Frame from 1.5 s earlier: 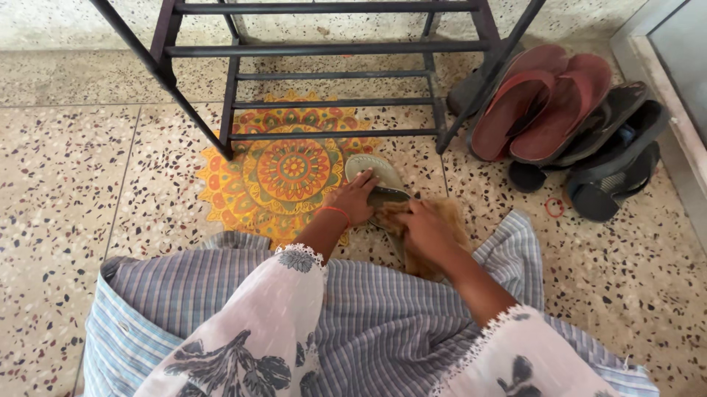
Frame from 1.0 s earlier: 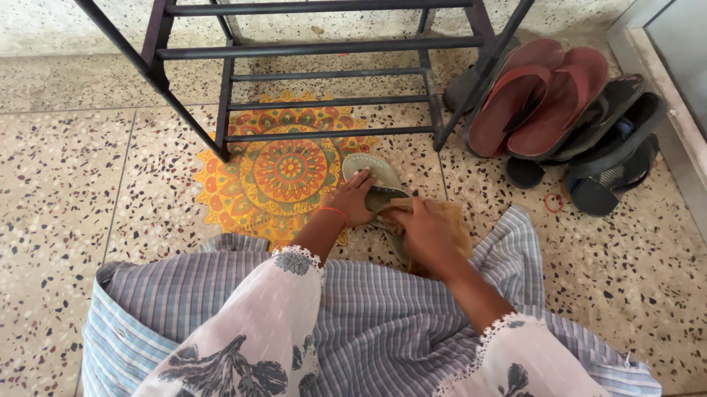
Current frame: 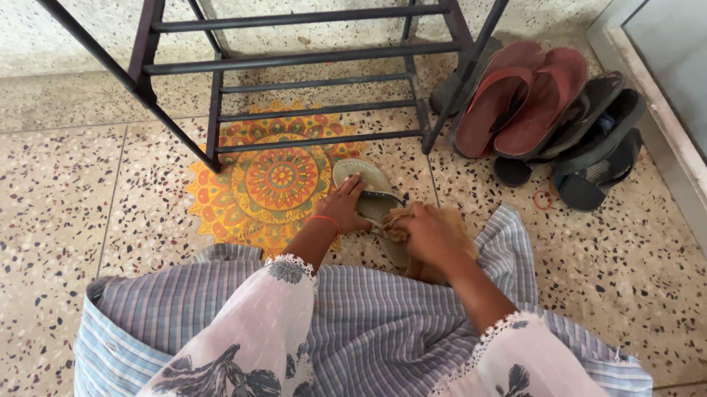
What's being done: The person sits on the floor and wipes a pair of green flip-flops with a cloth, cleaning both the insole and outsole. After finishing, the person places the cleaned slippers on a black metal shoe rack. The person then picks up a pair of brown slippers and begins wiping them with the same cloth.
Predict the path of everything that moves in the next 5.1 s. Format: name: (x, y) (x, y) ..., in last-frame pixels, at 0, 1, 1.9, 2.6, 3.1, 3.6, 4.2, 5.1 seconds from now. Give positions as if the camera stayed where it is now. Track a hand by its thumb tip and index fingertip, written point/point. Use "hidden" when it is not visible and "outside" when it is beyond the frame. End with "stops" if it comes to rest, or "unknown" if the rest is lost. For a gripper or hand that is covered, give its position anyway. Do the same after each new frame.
green flip-flop: (378, 210) (376, 213) (376, 208) (370, 192) (375, 210) stops
tan wiping cloth: (436, 236) (433, 256) (439, 249) (410, 221) (447, 227) (465, 229) (440, 236) (447, 245)
left hand: (370, 229)/(363, 181) (366, 220)/(362, 182) (358, 217)/(362, 180) stops
right hand: (410, 239)/(394, 229) (403, 246)/(395, 235) (413, 228)/(413, 216) (382, 220)/(368, 210) (420, 240)/(401, 239) (429, 237)/(417, 235) (410, 238)/(404, 229) (421, 251)/(415, 246)

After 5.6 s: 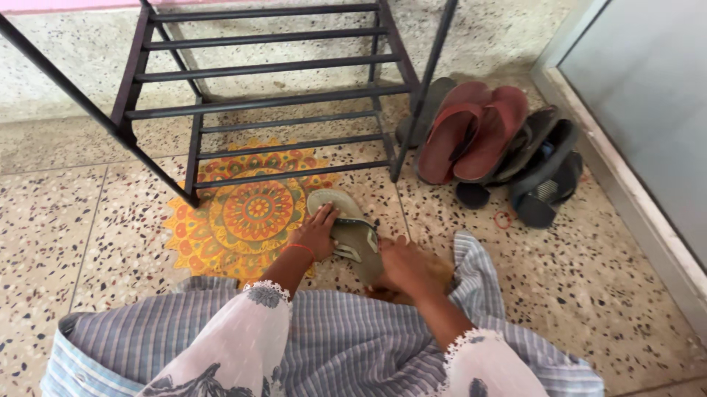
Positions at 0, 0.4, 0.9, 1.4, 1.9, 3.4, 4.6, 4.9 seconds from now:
green flip-flop: (352, 237) (356, 240) (320, 224) (327, 261) (337, 245) (356, 245) (369, 252) (358, 256)
tan wiping cloth: (420, 273) (397, 296) (328, 279) (330, 304) (339, 247) (374, 220) (414, 254) (414, 262)
left hand: (335, 244)/(335, 212) (349, 244)/(333, 208) (302, 230)/(331, 240) (308, 252)/(330, 275) (314, 248)/(337, 258) (333, 290)/(339, 269) (328, 292)/(340, 266) (328, 284)/(334, 251)
right hand: (374, 286)/(385, 248) (378, 275)/(394, 264) (319, 301)/(317, 259) (341, 292)/(317, 271) (319, 280)/(308, 256) (381, 232)/(365, 218) (421, 228)/(414, 207) (413, 235)/(411, 217)

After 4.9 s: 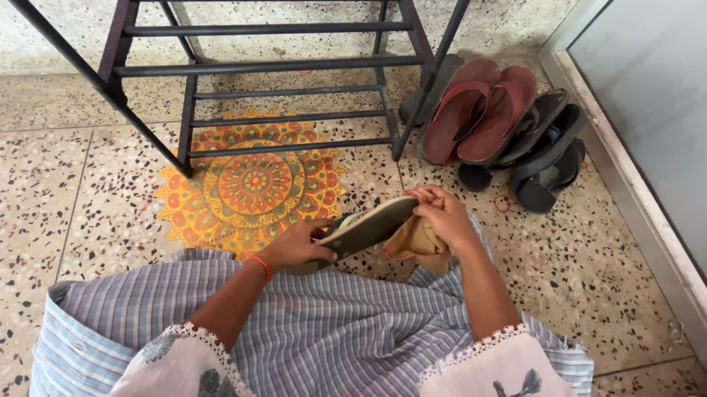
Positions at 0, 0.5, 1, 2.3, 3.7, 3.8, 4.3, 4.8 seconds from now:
green flip-flop: (362, 230) (349, 214) (350, 227) (349, 222) (350, 217) (352, 217) (341, 223) (355, 218)
tan wiping cloth: (418, 238) (353, 227) (405, 241) (397, 228) (347, 207) (347, 209) (377, 196) (330, 231)
left hand: (332, 256)/(338, 225) (326, 231)/(319, 213) (332, 237)/(331, 213) (323, 228)/(321, 209) (332, 213)/(338, 201) (325, 207)/(336, 196) (304, 223)/(294, 213) (304, 197)/(324, 211)
right hand: (419, 212)/(417, 194) (347, 251)/(339, 227) (417, 225)/(406, 205) (407, 224)/(402, 196) (351, 218)/(348, 197) (338, 235)/(350, 198) (391, 210)/(375, 192) (334, 260)/(314, 236)

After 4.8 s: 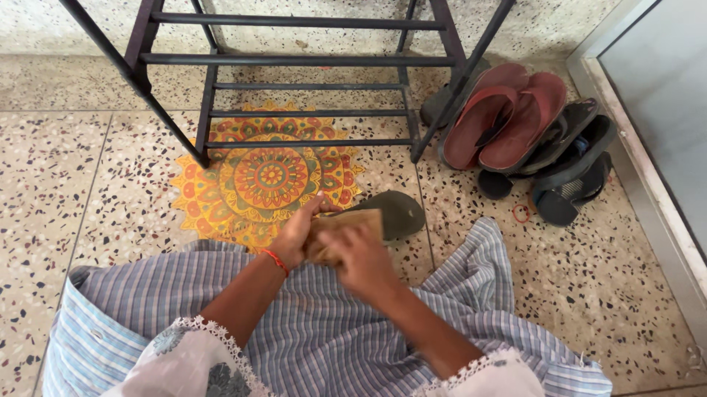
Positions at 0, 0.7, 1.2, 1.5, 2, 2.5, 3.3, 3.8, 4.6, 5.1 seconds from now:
green flip-flop: (370, 219) (361, 225) (375, 219) (371, 224) (359, 231) (371, 228) (372, 226) (379, 220) (377, 218) (368, 228)
tan wiping cloth: (345, 232) (404, 208) (342, 258) (421, 228) (383, 211) (406, 205) (419, 233) (342, 261) (340, 254) (410, 212)
left hand: (320, 195)/(339, 210) (334, 202)/(348, 210) (338, 215)/(352, 208) (334, 218)/(349, 211) (342, 242)/(354, 216) (343, 241)/(353, 216) (335, 220)/(343, 208) (336, 210)/(341, 203) (335, 209)/(341, 209) (338, 220)/(346, 213)
right hand: (347, 261)/(329, 235) (393, 219)/(401, 185) (353, 273)/(338, 259) (419, 244)/(411, 231) (396, 226)/(374, 201) (416, 225)/(410, 197) (423, 235)/(408, 241) (369, 264)/(341, 260) (365, 266)/(341, 253) (423, 228)/(412, 213)

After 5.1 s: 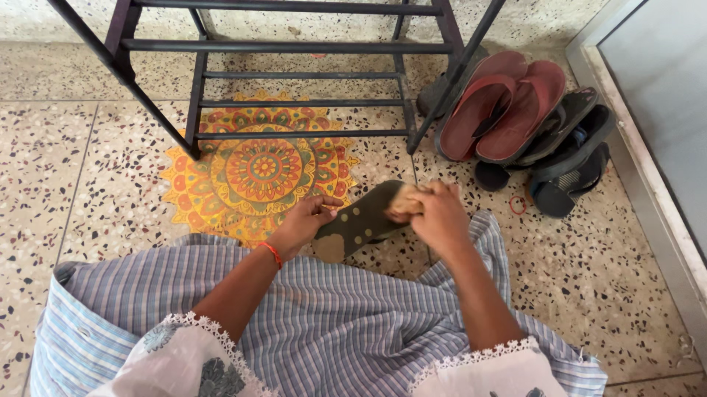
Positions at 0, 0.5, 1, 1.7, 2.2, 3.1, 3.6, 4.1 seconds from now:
green flip-flop: (363, 219) (366, 216) (373, 208) (358, 223) (365, 215) (366, 214) (375, 210) (366, 213)
tan wiping cloth: (405, 203) (408, 201) (337, 250) (370, 198) (411, 200) (394, 239) (332, 234) (415, 216)
left hand: (333, 212)/(341, 205) (336, 217)/(343, 200) (332, 209)/(340, 203) (337, 226)/(337, 207) (337, 225)/(342, 209) (329, 210)/(338, 207) (324, 200)/(336, 207) (330, 210)/(336, 206)
right hand: (419, 220)/(407, 204) (415, 215)/(415, 193) (359, 258)/(334, 248) (371, 220)/(357, 193) (419, 222)/(419, 196) (406, 243)/(381, 240) (333, 260)/(320, 244) (425, 229)/(408, 218)

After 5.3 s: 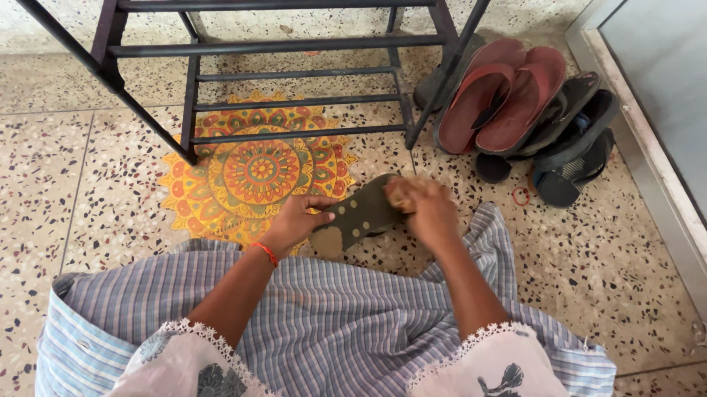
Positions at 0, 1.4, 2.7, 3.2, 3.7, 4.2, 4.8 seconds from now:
green flip-flop: (361, 214) (375, 205) (368, 217) (369, 213) (351, 221) (357, 215) (362, 214)
tan wiping cloth: (404, 194) (358, 228) (369, 204) (335, 257) (384, 200) (404, 205) (410, 203)
left hand: (332, 216)/(336, 205) (331, 211)/(338, 199) (332, 215)/(335, 190) (330, 211)/(328, 190) (325, 204)/(329, 194) (321, 197)/(329, 195) (322, 195)/(331, 196)
right hand: (420, 216)/(398, 186) (357, 242)/(361, 215) (374, 231)/(355, 202) (349, 274)/(322, 262) (403, 223)/(383, 201) (415, 222)/(399, 208) (414, 217)/(405, 200)

